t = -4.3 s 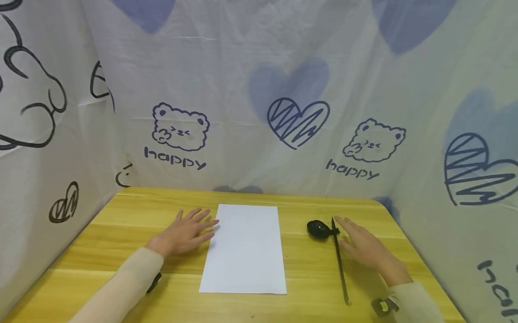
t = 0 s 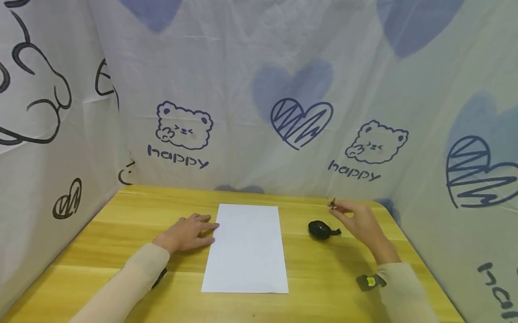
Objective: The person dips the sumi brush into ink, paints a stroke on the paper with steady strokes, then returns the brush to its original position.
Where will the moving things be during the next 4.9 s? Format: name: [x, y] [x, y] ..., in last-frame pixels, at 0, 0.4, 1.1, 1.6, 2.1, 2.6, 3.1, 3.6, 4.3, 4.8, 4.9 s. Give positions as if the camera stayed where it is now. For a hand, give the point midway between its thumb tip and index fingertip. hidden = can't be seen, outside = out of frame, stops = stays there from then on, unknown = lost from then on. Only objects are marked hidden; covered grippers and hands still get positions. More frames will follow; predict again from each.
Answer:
dark wooden calligraphy brush: [333, 205] [331, 197] [332, 198] [334, 195] [335, 196] [337, 195] [337, 199] [334, 200] [336, 200] stops
right hand: [325, 207] [320, 202] [319, 201] [322, 198] [324, 197] [326, 196] [327, 200] [324, 202] [327, 200] stops

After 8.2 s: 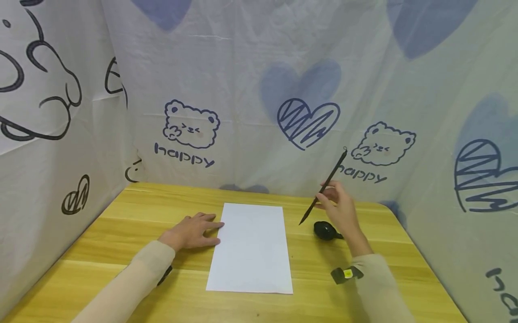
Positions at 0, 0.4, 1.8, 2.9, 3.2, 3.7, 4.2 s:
dark wooden calligraphy brush: [321, 191] [305, 191] [265, 196] [246, 201] stops
right hand: [313, 189] [299, 190] [260, 195] [241, 201] [241, 201] stops

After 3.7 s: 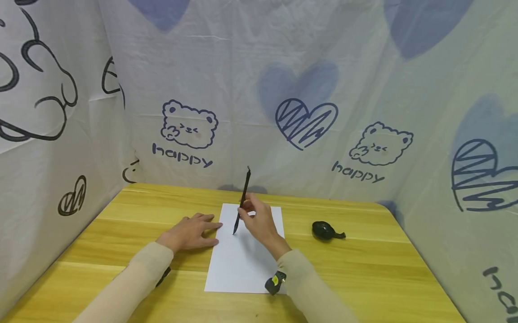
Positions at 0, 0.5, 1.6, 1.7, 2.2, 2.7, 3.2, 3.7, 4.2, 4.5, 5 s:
dark wooden calligraphy brush: [242, 204] [241, 204] [241, 205] [241, 205] [243, 205] [244, 204] [246, 204] [248, 205] [251, 203] [252, 203] [255, 203]
right hand: [238, 204] [237, 205] [237, 205] [237, 205] [239, 205] [240, 204] [242, 204] [245, 204] [247, 203] [249, 203] [251, 203]

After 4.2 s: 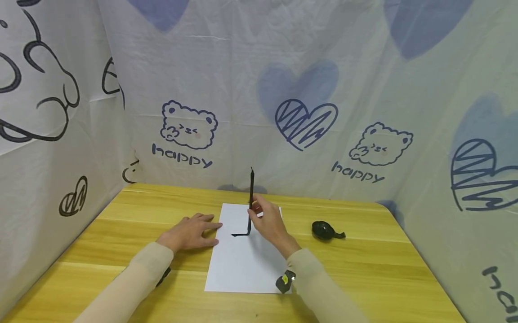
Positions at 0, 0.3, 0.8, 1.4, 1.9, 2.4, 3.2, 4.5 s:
dark wooden calligraphy brush: [251, 204] [252, 204] [255, 203] [259, 203] [262, 202] [263, 202] [264, 202] [259, 201]
right hand: [247, 204] [249, 203] [251, 203] [255, 203] stops

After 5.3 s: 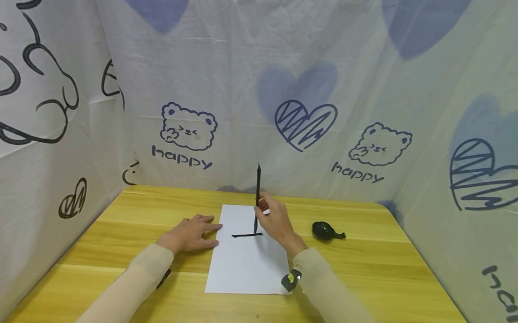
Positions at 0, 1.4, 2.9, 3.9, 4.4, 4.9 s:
dark wooden calligraphy brush: [257, 202] [313, 190] [337, 217] [336, 250] [336, 257] hidden
right hand: [253, 201] [305, 193] [334, 220] [328, 241] [328, 247] unknown

